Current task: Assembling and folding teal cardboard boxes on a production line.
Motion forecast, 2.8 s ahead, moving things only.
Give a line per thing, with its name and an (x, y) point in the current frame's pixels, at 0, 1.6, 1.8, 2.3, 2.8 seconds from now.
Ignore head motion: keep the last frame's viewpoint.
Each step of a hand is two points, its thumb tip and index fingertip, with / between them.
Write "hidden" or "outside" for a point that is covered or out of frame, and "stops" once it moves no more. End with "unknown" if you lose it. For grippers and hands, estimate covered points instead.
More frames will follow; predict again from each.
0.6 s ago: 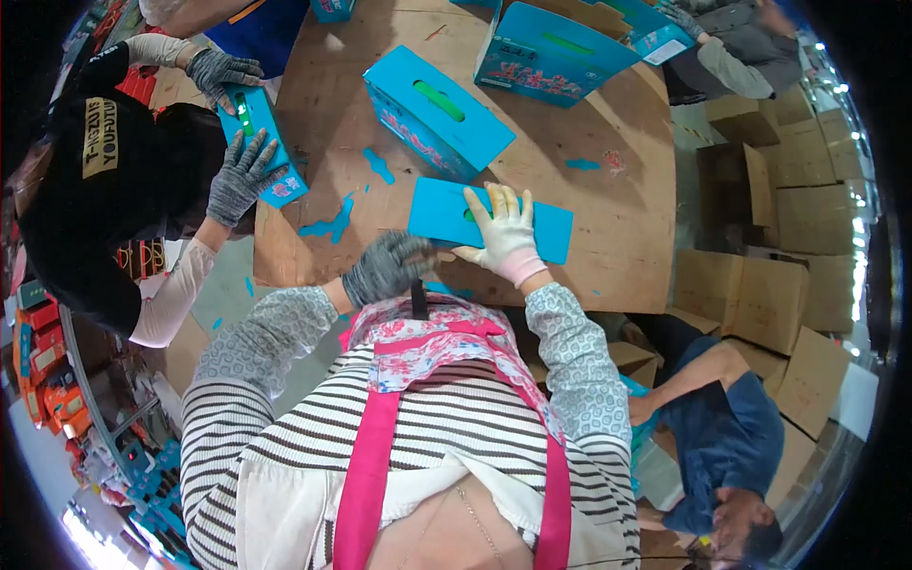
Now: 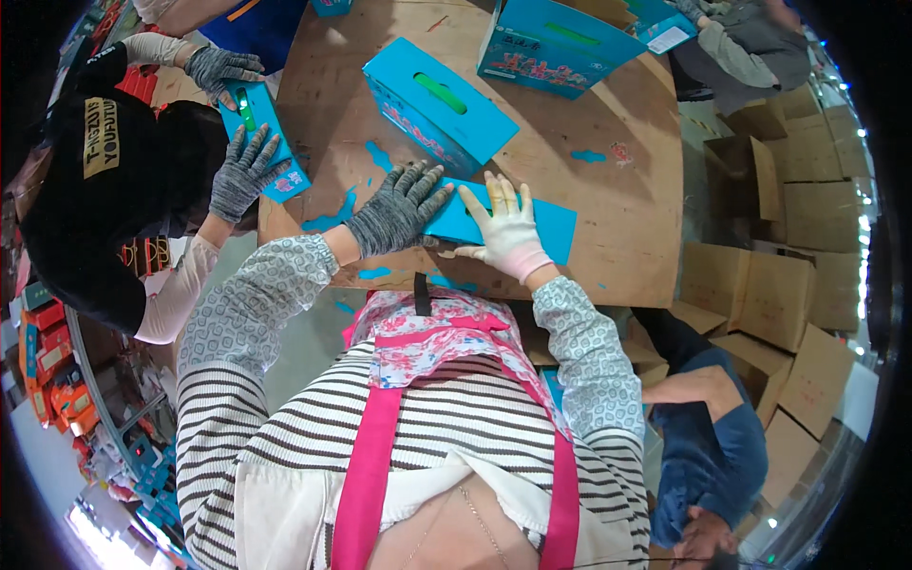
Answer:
teal box with green handle: (496, 221) (506, 211) (506, 211) (505, 200) (496, 201)
left hand: (431, 234)/(451, 185) (446, 232)/(460, 180) (445, 226)/(461, 180) (445, 218)/(464, 182) (382, 64)/(378, 57)
right hand: (461, 247)/(465, 188) (461, 228)/(458, 257) (460, 228)/(452, 253) (472, 221)/(449, 241) (472, 243)/(462, 250)

